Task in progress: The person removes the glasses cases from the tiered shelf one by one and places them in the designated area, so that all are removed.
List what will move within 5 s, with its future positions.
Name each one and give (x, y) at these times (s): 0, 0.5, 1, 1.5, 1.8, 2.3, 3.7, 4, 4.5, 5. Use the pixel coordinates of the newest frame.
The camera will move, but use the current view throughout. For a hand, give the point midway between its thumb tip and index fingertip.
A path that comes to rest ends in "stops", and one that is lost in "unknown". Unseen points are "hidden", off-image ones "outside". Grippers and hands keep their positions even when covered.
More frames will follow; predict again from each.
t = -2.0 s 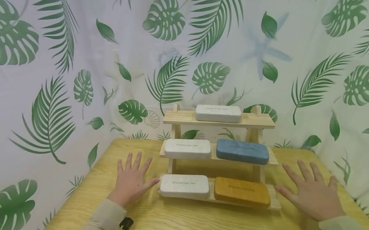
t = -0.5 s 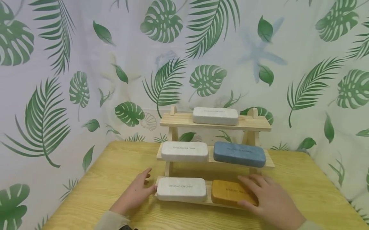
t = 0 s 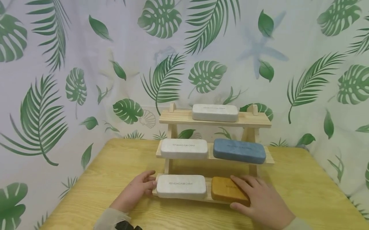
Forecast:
orange glasses case: (238, 190) (238, 190) (238, 190) (238, 191) (239, 193) (240, 195) (293, 183) (295, 177) (291, 165) (288, 158)
right hand: (232, 183) (229, 184) (229, 185) (230, 185) (231, 186) (233, 187) (286, 178) (290, 171) (288, 161) (284, 157)

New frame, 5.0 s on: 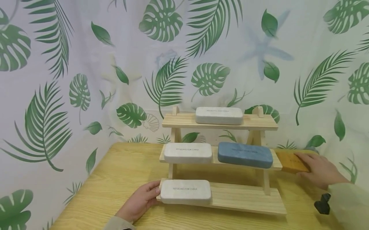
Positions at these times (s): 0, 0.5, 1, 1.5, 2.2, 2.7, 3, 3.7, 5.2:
right hand: (291, 159) (288, 156) (283, 155) (282, 156) (283, 155) (286, 150) (286, 147) (276, 150) (213, 186)

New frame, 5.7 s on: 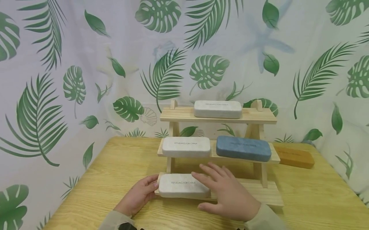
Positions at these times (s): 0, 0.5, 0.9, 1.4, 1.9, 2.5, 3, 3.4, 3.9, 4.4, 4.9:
white glasses case: (184, 185) (184, 185) (184, 185) (184, 185) (184, 187) (185, 188) (186, 189) (188, 190) (191, 191) (198, 191) (208, 190)
right hand: (199, 182) (191, 182) (189, 185) (187, 183) (187, 185) (188, 185) (188, 185) (189, 186) (192, 187) (198, 187) (208, 186)

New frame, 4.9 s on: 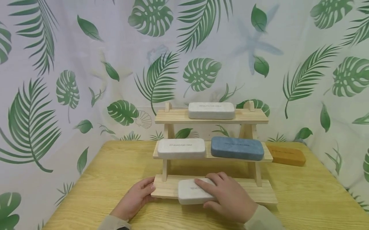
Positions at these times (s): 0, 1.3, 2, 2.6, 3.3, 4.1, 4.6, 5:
white glasses case: (204, 190) (234, 188) (254, 187) (269, 184) (291, 177) (287, 170) (288, 167) (287, 166)
right hand: (203, 186) (230, 182) (248, 181) (263, 179) (285, 173) (280, 165) (280, 163) (279, 161)

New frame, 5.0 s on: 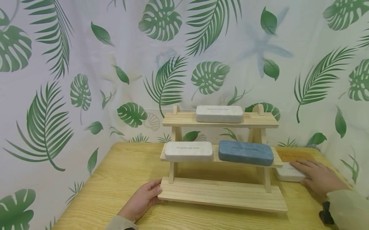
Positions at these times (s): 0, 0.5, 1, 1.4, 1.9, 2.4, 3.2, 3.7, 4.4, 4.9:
right hand: (290, 167) (290, 166) (288, 167) (287, 165) (286, 162) (285, 157) (274, 153) (266, 152) (248, 151) (241, 150)

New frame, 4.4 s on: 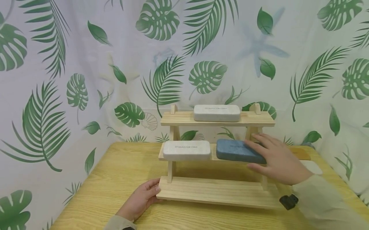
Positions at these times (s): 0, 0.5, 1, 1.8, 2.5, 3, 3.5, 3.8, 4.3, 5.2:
blue glasses case: (243, 151) (243, 151) (243, 151) (244, 153) (247, 158) (254, 163) (262, 167) (266, 169) (277, 173) (293, 179)
right hand: (245, 150) (238, 149) (234, 148) (235, 150) (238, 154) (244, 159) (253, 163) (257, 166) (267, 168) (281, 174)

